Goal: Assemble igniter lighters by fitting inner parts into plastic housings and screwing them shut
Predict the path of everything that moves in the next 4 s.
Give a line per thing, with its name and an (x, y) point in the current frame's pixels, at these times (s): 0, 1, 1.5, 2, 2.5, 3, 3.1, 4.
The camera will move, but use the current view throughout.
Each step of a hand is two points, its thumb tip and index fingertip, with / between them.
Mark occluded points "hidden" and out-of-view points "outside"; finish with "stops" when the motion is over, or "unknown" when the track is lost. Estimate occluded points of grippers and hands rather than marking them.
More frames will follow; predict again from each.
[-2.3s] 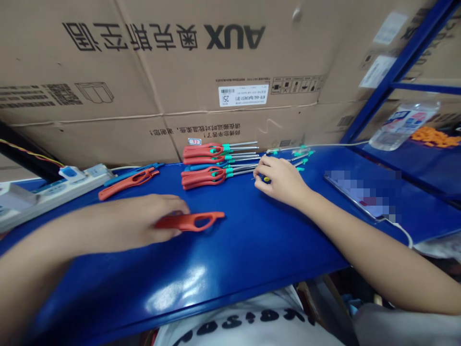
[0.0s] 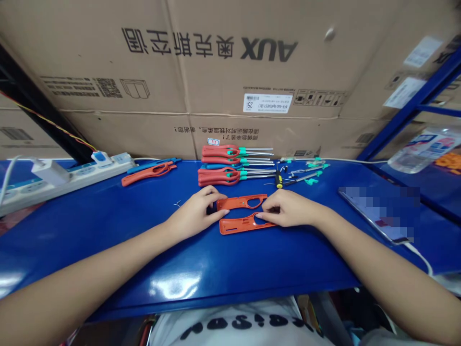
black igniter part with white wires: hidden (298, 169) (304, 153) (299, 153) (266, 178) (263, 182) (261, 181) (262, 196)
left hand: (228, 210)/(229, 200) (239, 234)/(246, 222) (239, 234)/(246, 222) (239, 221)/(241, 198) (244, 216)/(248, 219) (231, 195)/(228, 192) (231, 197)/(229, 186) (224, 198)/(231, 194)
right hand: (259, 218)/(278, 220) (300, 174)/(295, 173) (301, 158)/(304, 167) (294, 157)/(296, 171) (260, 186)/(267, 202) (259, 190)/(266, 206) (259, 190)/(267, 206) (253, 208)/(251, 203)

